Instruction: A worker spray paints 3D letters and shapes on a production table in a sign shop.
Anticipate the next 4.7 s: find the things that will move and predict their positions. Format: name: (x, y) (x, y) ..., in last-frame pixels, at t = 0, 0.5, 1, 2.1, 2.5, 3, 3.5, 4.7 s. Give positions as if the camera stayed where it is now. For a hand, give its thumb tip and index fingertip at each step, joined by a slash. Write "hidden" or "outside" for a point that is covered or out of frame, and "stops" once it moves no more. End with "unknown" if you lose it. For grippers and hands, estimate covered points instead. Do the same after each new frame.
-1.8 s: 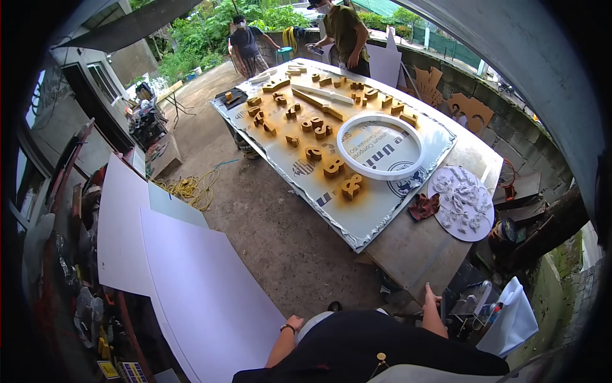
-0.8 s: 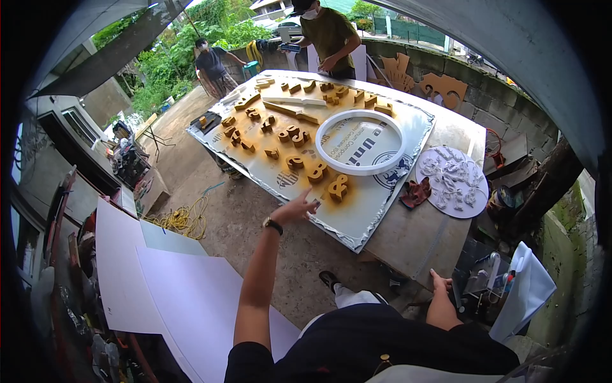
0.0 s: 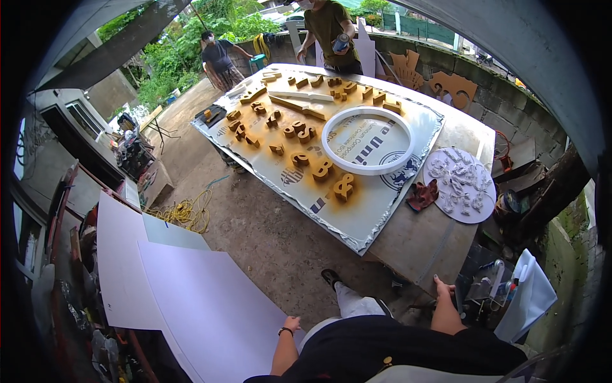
blue spray paint can: (340, 44) (340, 44) (340, 44) (298, 107) (250, 116) (263, 79) (267, 65) (287, 53)
left hand: (301, 318)/(297, 319) (297, 313)/(295, 315) (255, 248)/(255, 250) (227, 192)/(229, 193) (222, 228)/(221, 232) (217, 214)/(218, 217) (221, 229)/(222, 234) (218, 233)/(219, 238)
right hand: (436, 278)/(456, 287) (450, 261)/(465, 269) (334, 48)/(345, 37) (304, 94)/(305, 97) (267, 98)/(271, 101) (275, 75)/(289, 75) (285, 63)/(296, 64) (316, 58)/(328, 52)

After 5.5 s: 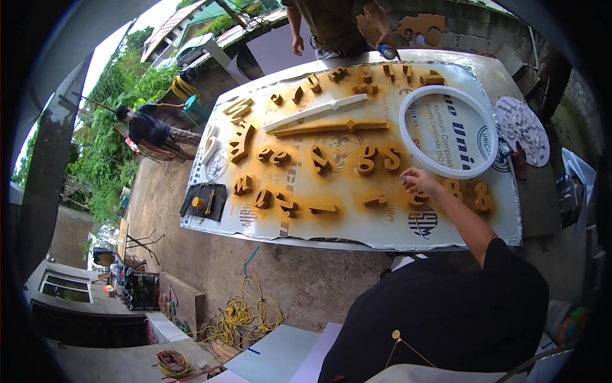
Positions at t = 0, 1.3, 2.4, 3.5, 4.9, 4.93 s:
left hand: (342, 323)/(342, 325) (355, 306)/(350, 307) (413, 321)/(409, 318) (419, 311)/(416, 314) (420, 300)/(418, 302) (420, 300)/(418, 302)
right hand: (407, 175)/(405, 176) (514, 256)/(513, 258) (529, 222)/(520, 232) (530, 222)/(519, 232) unknown

